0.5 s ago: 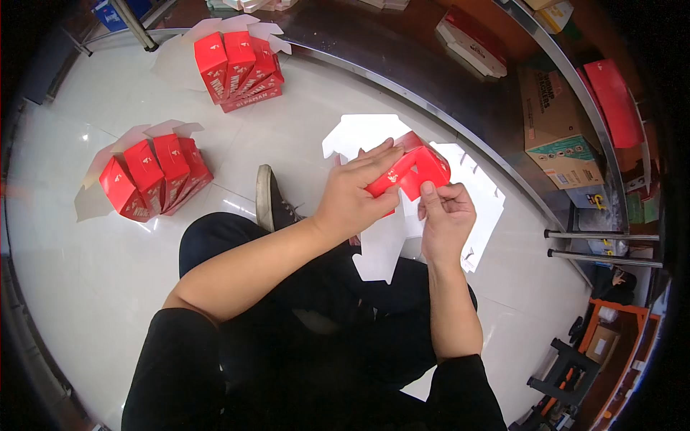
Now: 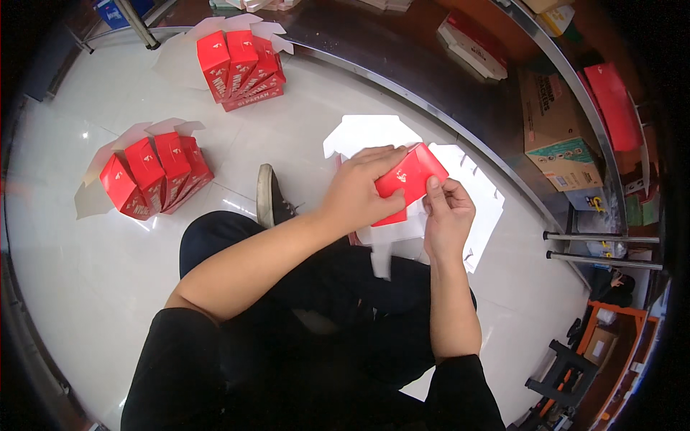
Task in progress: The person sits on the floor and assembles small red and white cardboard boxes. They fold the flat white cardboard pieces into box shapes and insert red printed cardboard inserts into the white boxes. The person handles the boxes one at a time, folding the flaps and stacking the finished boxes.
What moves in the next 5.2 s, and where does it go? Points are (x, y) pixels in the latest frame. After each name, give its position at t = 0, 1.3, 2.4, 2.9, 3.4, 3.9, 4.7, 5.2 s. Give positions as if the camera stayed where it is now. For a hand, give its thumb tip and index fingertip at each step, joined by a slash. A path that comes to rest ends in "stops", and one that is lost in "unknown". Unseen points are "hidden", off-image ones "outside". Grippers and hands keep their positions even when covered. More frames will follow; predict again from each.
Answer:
red and white cardboard box: (404, 185) (414, 158) (434, 125) (277, 117) (273, 111) stops
red and white cardboard box: (375, 135) (375, 135) (375, 135) (375, 135) (369, 175) (418, 174) (420, 194) (421, 182)
left hand: (396, 192)/(408, 147) (390, 177)/(393, 133) (431, 234)/(452, 200) (428, 251)/(449, 235) (426, 227)/(435, 200) (419, 202)/(410, 185) (400, 186)/(396, 177) (397, 202)/(398, 162)
right hand: (427, 181)/(430, 184) (401, 193)/(408, 198) (415, 184)/(424, 172) (322, 146)/(324, 123) (375, 191)/(383, 189) (444, 179)/(427, 176) (437, 193)/(440, 188) (447, 191)/(449, 189)

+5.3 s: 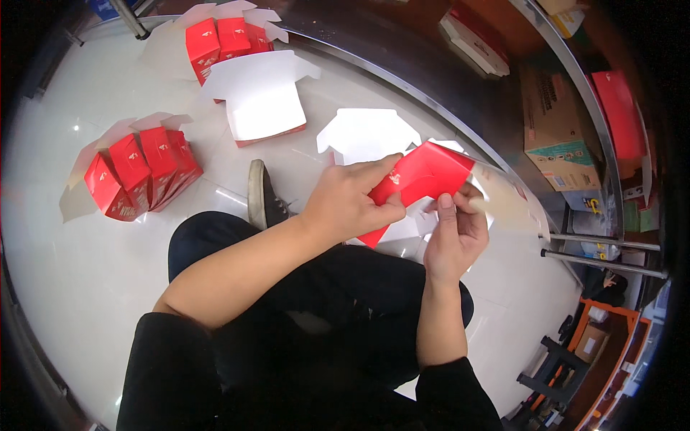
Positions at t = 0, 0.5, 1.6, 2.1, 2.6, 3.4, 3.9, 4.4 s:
red and white cardboard box: (423, 181) (417, 178) (431, 158) (393, 153) (388, 141) (403, 175) (415, 158) (424, 203)
left hand: (394, 198)/(401, 155) (387, 189)/(393, 152) (396, 181)/(391, 124) (374, 161)/(358, 139) (370, 153)/(359, 135) (411, 223)/(381, 128) (394, 158)/(367, 108) (408, 214)/(411, 163)
right hand: (449, 197)/(453, 193) (413, 195)/(426, 178) (403, 215)/(424, 182) (418, 193)/(426, 194) (415, 198)/(423, 198) (416, 192)/(442, 173) (450, 192)/(447, 184) (445, 195)/(439, 173)

